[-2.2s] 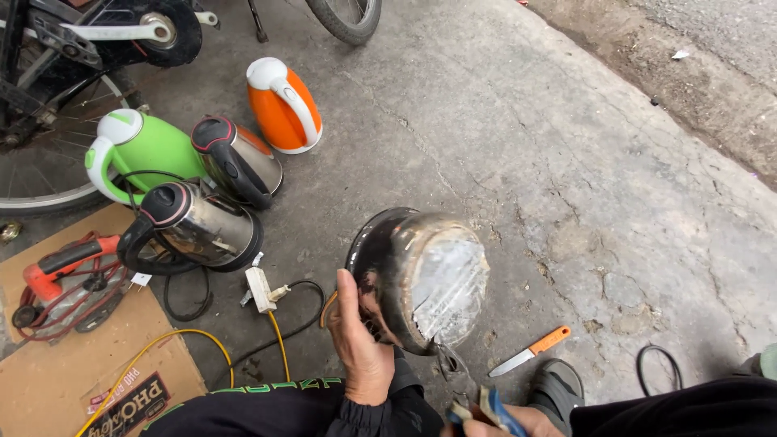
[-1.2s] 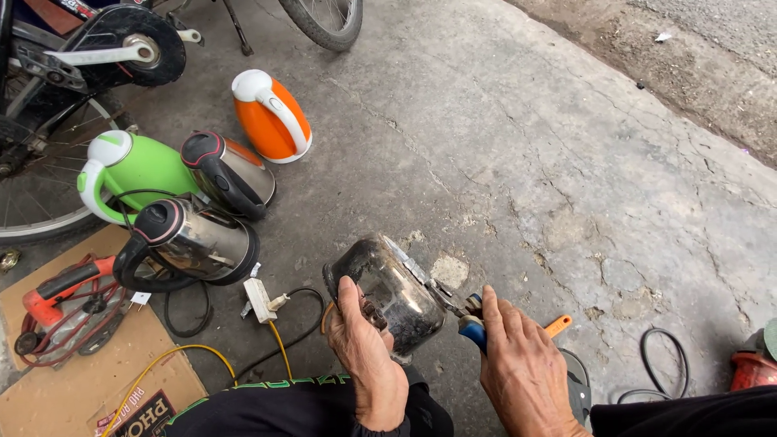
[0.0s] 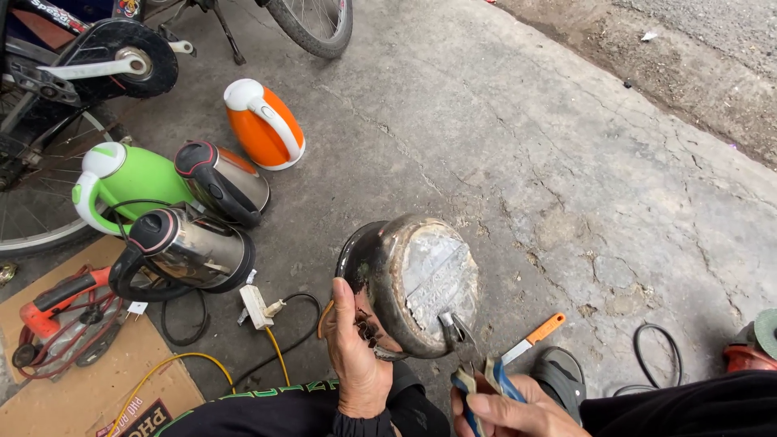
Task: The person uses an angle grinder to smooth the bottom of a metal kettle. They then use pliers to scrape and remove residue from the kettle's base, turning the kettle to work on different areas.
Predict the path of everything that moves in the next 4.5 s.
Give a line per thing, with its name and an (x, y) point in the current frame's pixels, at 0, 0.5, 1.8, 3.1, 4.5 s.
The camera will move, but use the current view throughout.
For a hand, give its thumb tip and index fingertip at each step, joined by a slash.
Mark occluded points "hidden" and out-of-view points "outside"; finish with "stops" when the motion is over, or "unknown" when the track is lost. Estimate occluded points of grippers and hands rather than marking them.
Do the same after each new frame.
scorched metal kettle body: (409, 285) (422, 282) (398, 296) (433, 292) (437, 287)
blue-handled pliers: (475, 369) (475, 373) (485, 331) (505, 324) (509, 356)
left hand: (338, 287)/(364, 268) (342, 276)/(375, 250) (352, 286)/(364, 279) (381, 276)/(410, 295) (364, 282)/(394, 262)
right hand: (469, 397)/(454, 401) (464, 397)/(463, 406) (485, 345)/(503, 326) (515, 345)/(526, 299) (500, 404)/(532, 400)

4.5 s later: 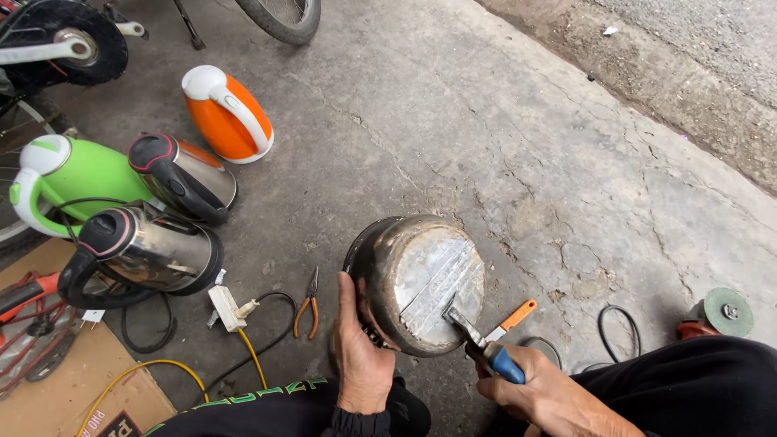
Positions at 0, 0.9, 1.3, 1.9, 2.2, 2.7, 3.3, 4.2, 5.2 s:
scorched metal kettle body: (414, 285) (416, 291) (411, 300) (406, 305) (419, 293) (418, 280) (403, 292) (427, 276) (412, 300)
blue-handled pliers: (486, 350) (496, 312) (490, 304) (486, 338) (490, 348) (496, 301) (478, 312) (493, 318) (486, 315)
left hand: (341, 284)/(370, 261) (359, 288)/(358, 293) (355, 291)/(376, 286) (343, 291)/(375, 285) (350, 280)/(375, 264) (379, 279)/(397, 274) (351, 288)/(376, 302) (374, 273)/(399, 258) (368, 283)/(386, 281)
right hand: (477, 397)/(509, 392) (504, 329)/(514, 295) (508, 318)/(515, 300) (474, 359)/(490, 365) (477, 384)/(506, 387) (496, 312)/(510, 307) (499, 333)/(504, 318) (485, 333)/(505, 339) (502, 337)/(509, 329)

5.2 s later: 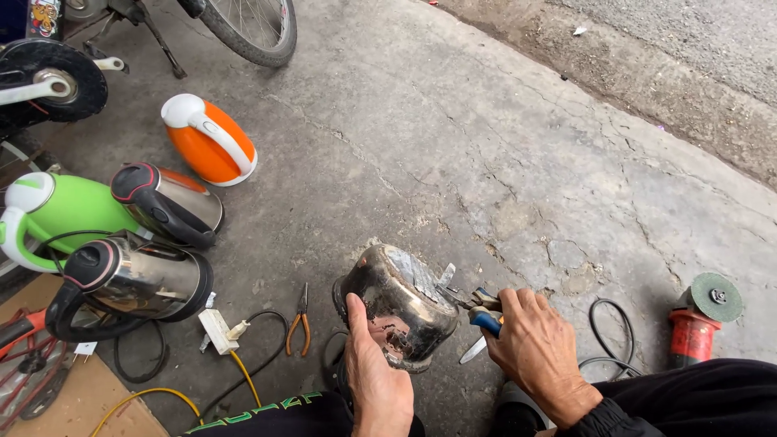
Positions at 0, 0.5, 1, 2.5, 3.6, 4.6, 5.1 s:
scorched metal kettle body: (397, 305) (410, 304) (431, 294) (452, 252) (401, 264) (431, 247) (430, 253)
blue-handled pliers: (476, 313) (486, 357) (503, 346) (509, 290) (469, 314) (503, 311) (507, 314)
left hand: (351, 292)/(372, 288) (339, 291)/(368, 274) (368, 281)/(396, 265) (465, 244)/(391, 262) (361, 268)/(364, 298) (367, 245)/(388, 225) (375, 254)/(397, 233)
right hand: (493, 334)/(499, 325) (482, 393)/(503, 391) (507, 384)/(525, 386) (510, 306)/(523, 309) (460, 333)/(485, 339) (483, 337)/(499, 350) (484, 336)/(497, 361)

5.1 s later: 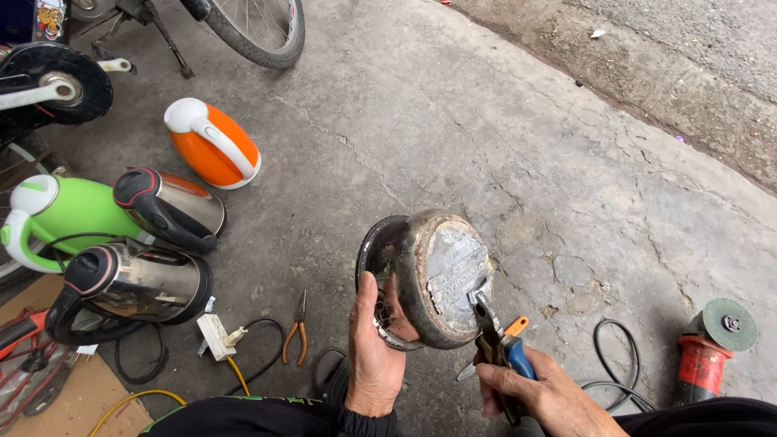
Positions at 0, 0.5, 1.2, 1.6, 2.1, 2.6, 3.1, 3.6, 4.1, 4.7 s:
scorched metal kettle body: (424, 279) (426, 278) (421, 275) (416, 283) (430, 287) (453, 278) (436, 272) (415, 286) (413, 292) (414, 283)
blue-handled pliers: (501, 345) (501, 322) (493, 322) (485, 328) (488, 359) (522, 346) (514, 309) (485, 307) (482, 306) (490, 302)
left hand: (366, 281)/(391, 255) (425, 277)/(389, 294) (423, 286)/(418, 276) (395, 284)/(412, 281) (362, 275)/(385, 256) (385, 268)/(406, 252) (413, 275)/(436, 272) (395, 283)/(402, 284) (395, 285)/(400, 290) (383, 286)/(398, 283)
right hand: (476, 367)/(489, 394) (485, 332)/(506, 347) (491, 344)/(513, 328) (481, 345)/(501, 352) (474, 391)/(500, 394) (504, 374)/(536, 386) (508, 321)/(525, 321) (496, 333)/(507, 309) (500, 332)/(496, 279) (492, 327)/(508, 313)

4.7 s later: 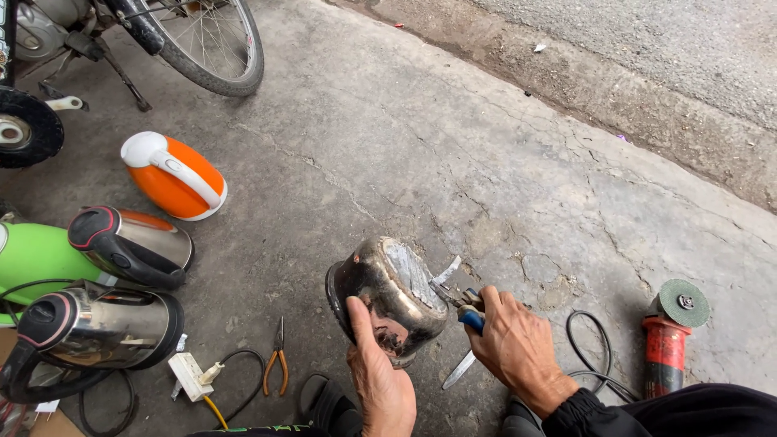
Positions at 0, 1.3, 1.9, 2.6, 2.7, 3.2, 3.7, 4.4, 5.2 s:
scorched metal kettle body: (387, 297) (415, 289) (402, 298) (400, 315) (397, 315) (407, 320) (425, 301) (398, 315) (404, 324)
blue-handled pliers: (464, 308) (501, 327) (480, 320) (465, 328) (466, 327) (484, 374) (496, 352) (477, 331) (470, 338)
left hand: (356, 305)/(372, 299) (368, 290)/(393, 289) (379, 298)/(377, 289) (371, 304)/(385, 302) (360, 305)/(377, 301) (330, 304)/(363, 282) (368, 297)/(388, 277) (340, 309)/(350, 309) (359, 315)/(373, 309)
right hand: (468, 333)/(482, 317) (494, 347)/(518, 359) (497, 343)/(493, 308) (474, 343)/(483, 326) (468, 343)/(483, 328) (494, 405)/(509, 397) (492, 378)/(506, 381) (478, 351)/(487, 326) (495, 360)/(490, 326)

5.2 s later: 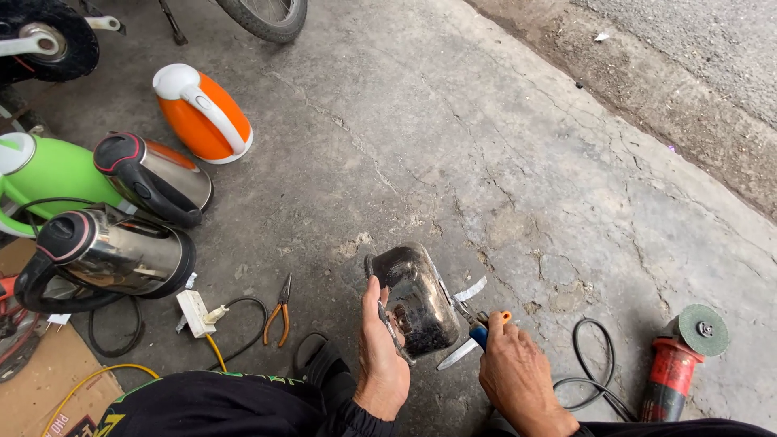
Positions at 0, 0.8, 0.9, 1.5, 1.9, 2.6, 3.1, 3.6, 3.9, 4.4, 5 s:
scorched metal kettle body: (413, 300) (414, 304) (414, 302) (423, 302) (442, 285) (448, 280) (451, 266) (442, 272) (431, 275) (428, 285) (424, 288)
blue-handled pliers: (475, 325) (480, 328) (480, 325) (492, 364) (511, 340) (518, 345) (518, 329) (519, 314) (498, 310) (492, 318) (493, 315)
left hand: (370, 283)/(383, 280) (374, 281)/(389, 287) (368, 282)/(379, 288) (345, 272)/(382, 260) (377, 261)/(403, 250) (376, 255)/(403, 246) (375, 244)/(398, 255) (383, 253)/(410, 260) (383, 256)/(406, 253) (392, 258)/(407, 259) (383, 261)/(408, 277)
right hand: (496, 352)/(497, 317) (471, 335)/(495, 338) (473, 336)/(496, 333) (488, 389)/(502, 389) (514, 371)/(522, 370) (517, 362)/(519, 343) unknown

